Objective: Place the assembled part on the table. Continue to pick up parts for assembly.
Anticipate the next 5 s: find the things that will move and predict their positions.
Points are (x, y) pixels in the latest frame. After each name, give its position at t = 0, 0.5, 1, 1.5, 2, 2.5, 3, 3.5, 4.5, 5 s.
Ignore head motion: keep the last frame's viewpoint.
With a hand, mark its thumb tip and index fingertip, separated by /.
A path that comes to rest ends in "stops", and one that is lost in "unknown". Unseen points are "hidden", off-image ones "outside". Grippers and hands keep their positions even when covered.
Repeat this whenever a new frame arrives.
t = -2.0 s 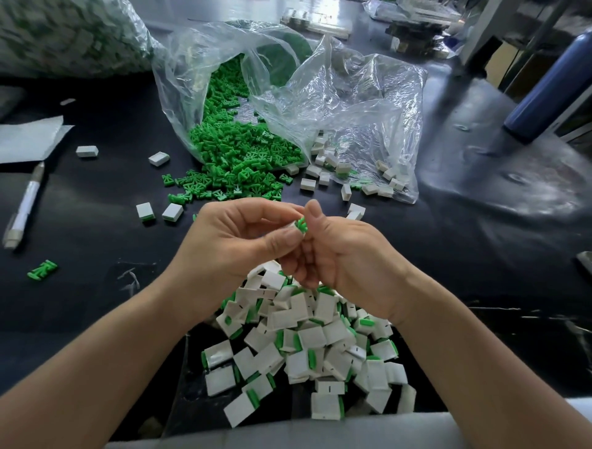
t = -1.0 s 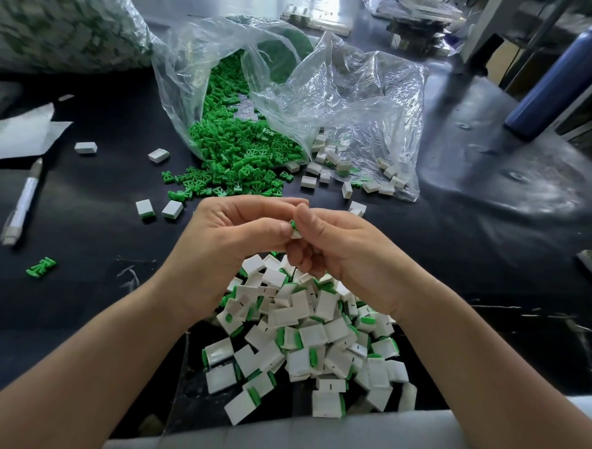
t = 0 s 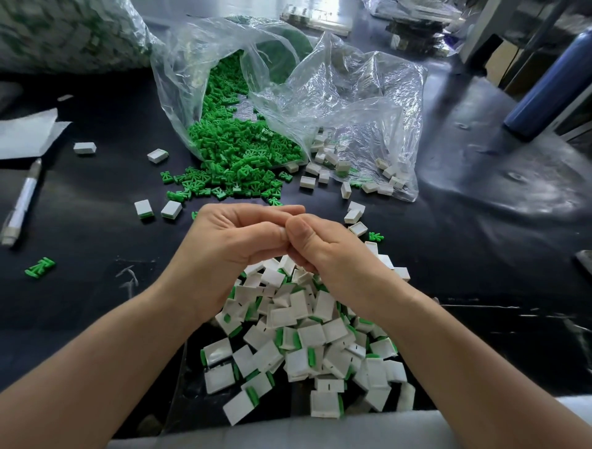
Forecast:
white plastic housing: (293, 237) (293, 235) (292, 233) (266, 233) (236, 253) (236, 253) (236, 253) (236, 253) hidden hidden
green plastic clip: (293, 225) (295, 220) (295, 221) (278, 235) hidden hidden hidden hidden hidden hidden
white plastic housing: (308, 182) (308, 182) (308, 182) (308, 182) (308, 182) (307, 191) (260, 211) (246, 207) (269, 223) (270, 222)
green plastic clip: hidden hidden hidden hidden hidden hidden hidden (280, 205) (288, 224) (287, 222)
left hand: (289, 238)/(307, 224) (299, 236)/(310, 227) (297, 235)/(295, 225) (293, 218)/(287, 225) (262, 184)/(282, 210) (254, 185)/(271, 200) (265, 203)/(265, 199) (258, 215)/(263, 197) (283, 229)/(284, 223) (285, 226)/(288, 221)
right hand: (281, 216)/(265, 235) (298, 194)/(284, 264) (289, 216)/(288, 220) (323, 189)/(318, 204) (324, 184)/(316, 185) (313, 184)/(300, 177) (265, 209)/(252, 199) (275, 201)/(272, 193) (290, 219)/(277, 220) (287, 214)/(294, 240)

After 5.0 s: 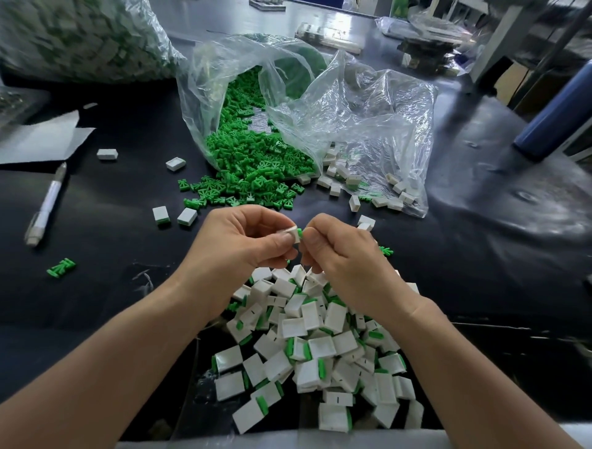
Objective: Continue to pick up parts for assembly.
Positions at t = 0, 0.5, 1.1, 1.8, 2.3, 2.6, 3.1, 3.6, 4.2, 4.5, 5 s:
white plastic housing: (290, 235) (297, 248) (302, 234) (302, 239) (302, 242) (302, 243) hidden hidden (291, 244) (287, 250) (281, 260)
green plastic clip: (300, 233) (305, 247) (316, 230) (310, 231) (305, 231) (303, 234) hidden hidden (303, 234) hidden hidden
left hand: (298, 238)/(301, 232) (302, 254)/(306, 256) (307, 244)/(312, 235) (313, 240)/(327, 236) (300, 239)/(320, 231) (300, 244)/(318, 234) (303, 248)/(320, 236) (301, 244)/(321, 235) (313, 263)/(310, 242) (298, 221)/(302, 239) (281, 200)/(290, 228)
right hand: (301, 226)/(306, 251) (305, 244)/(317, 262) (326, 202)/(289, 252) (303, 211)/(290, 264) (308, 211)/(287, 259) (308, 216)/(285, 263) (296, 221)/(281, 251) (294, 218)/(277, 241) (309, 212)/(311, 250) (335, 210)/(337, 232) (361, 198)/(353, 197)

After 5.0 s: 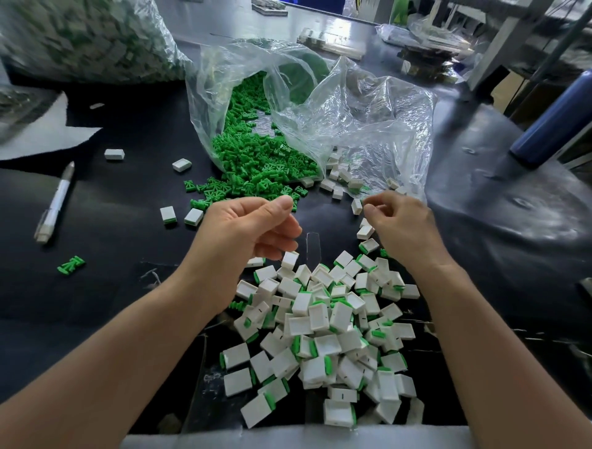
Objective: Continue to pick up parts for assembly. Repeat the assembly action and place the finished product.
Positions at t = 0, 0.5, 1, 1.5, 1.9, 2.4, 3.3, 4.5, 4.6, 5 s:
white plastic housing: (356, 206) (356, 207) (310, 234) (298, 235) (297, 231) (295, 232) (302, 236) (307, 242) (308, 244) (312, 232)
left hand: (291, 202)/(298, 230) (284, 197)/(292, 222) (312, 249)/(319, 220) (300, 242)/(307, 237) (299, 239)/(306, 234) (301, 238)/(306, 234) (305, 247)/(309, 235) (309, 249)/(313, 248) (306, 253)/(312, 252) (310, 241)/(314, 236)
right hand: (364, 201)/(356, 200) (351, 203)/(345, 203) (301, 233)/(300, 219) (324, 204)/(318, 208) (289, 203)/(291, 189) (307, 193)/(303, 201) (308, 234)/(303, 227) (305, 241)/(315, 261) (307, 243)/(314, 261) (303, 231)/(316, 253)

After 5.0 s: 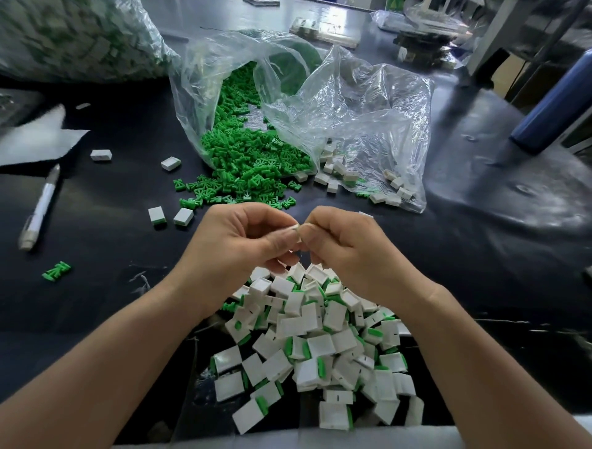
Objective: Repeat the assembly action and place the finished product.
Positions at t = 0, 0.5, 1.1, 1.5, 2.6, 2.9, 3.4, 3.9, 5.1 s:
white plastic housing: (292, 231) (302, 226) (302, 230) (301, 233) (300, 241) hidden hidden hidden (295, 281)
green plastic clip: (303, 234) (308, 223) (306, 227) (304, 229) (300, 233) hidden hidden hidden hidden
left hand: (300, 238)/(304, 232) (304, 236)/(316, 223) (303, 234)/(312, 225) (305, 233)/(319, 228) (296, 241)/(317, 229) (298, 244)/(312, 229) (292, 240)/(310, 230) (288, 239)/(307, 231) (285, 205)/(275, 247)
right hand: (294, 228)/(308, 250) (313, 196)/(269, 251) (306, 201)/(277, 265) (298, 210)/(268, 258) (293, 217)/(274, 258) (287, 225)/(290, 258) (283, 221)/(289, 257) (282, 221)/(281, 254) (366, 198)/(359, 198)

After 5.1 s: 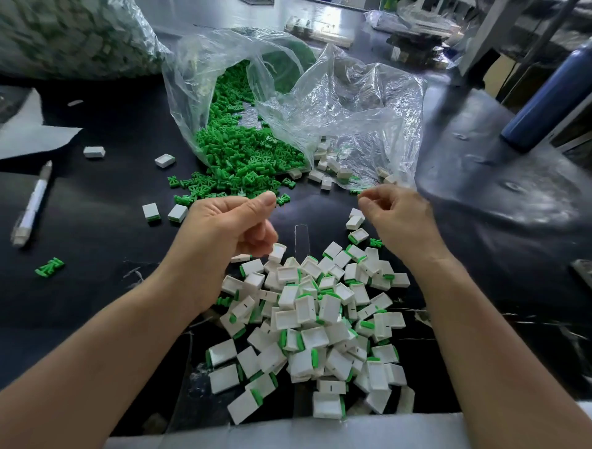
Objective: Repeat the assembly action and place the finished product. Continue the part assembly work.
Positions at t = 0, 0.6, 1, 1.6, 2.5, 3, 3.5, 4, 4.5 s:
white plastic housing: (354, 222) (336, 214) (306, 224) (287, 234) (282, 237) (286, 234) (293, 235) (286, 224) (289, 227)
handful of green clips: hidden hidden hidden hidden (258, 165) (291, 212) (298, 208) stops
left hand: (278, 199)/(269, 241) (283, 206)/(279, 235) (303, 240)/(304, 210) (305, 234)/(298, 225) (304, 241)/(300, 238) (299, 240)/(308, 240) (301, 244)/(304, 233) (295, 233)/(297, 224) (292, 235)/(294, 229)
right hand: (359, 195)/(352, 195) (331, 205)/(338, 201) (313, 217)/(309, 215) (316, 203)/(316, 219) (277, 186)/(234, 151) (288, 204)/(273, 196) (317, 203)/(307, 198) (312, 215)/(304, 200) (301, 224)/(301, 213)

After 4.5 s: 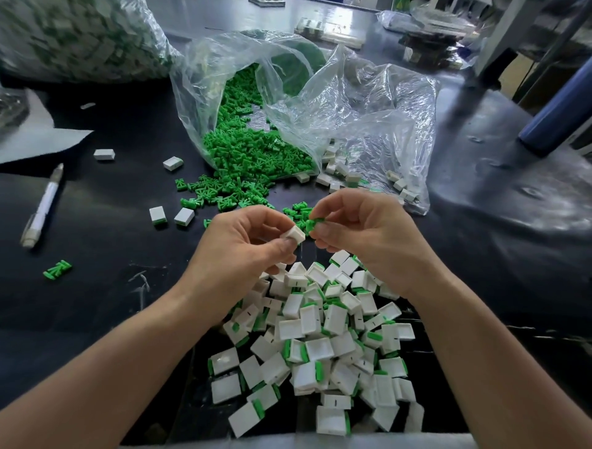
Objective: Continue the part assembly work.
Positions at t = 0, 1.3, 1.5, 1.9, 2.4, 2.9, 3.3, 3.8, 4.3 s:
white plastic housing: (293, 236) (295, 239) (298, 246) (297, 255) (306, 233) (308, 232) (306, 235) (302, 240) (299, 244)
green plastic clip: (316, 223) (305, 236) (305, 243) (308, 237) (313, 228) (312, 229) (308, 227) (304, 225) (298, 232)
left hand: (298, 241)/(300, 235) (302, 241)/(304, 243) (307, 253)/(311, 254) (308, 263)/(308, 264) (309, 246)/(320, 233) (310, 243)/(319, 221) (311, 237)/(328, 225) (308, 232)/(321, 228) (297, 240)/(316, 241)
right hand: (307, 230)/(307, 220) (304, 229)/(313, 252) (306, 239)/(319, 258) (300, 246)/(318, 260) (317, 200)/(277, 257) (313, 201)/(284, 262) (306, 210)/(286, 268) (298, 200)/(280, 269) (295, 209)/(290, 264)

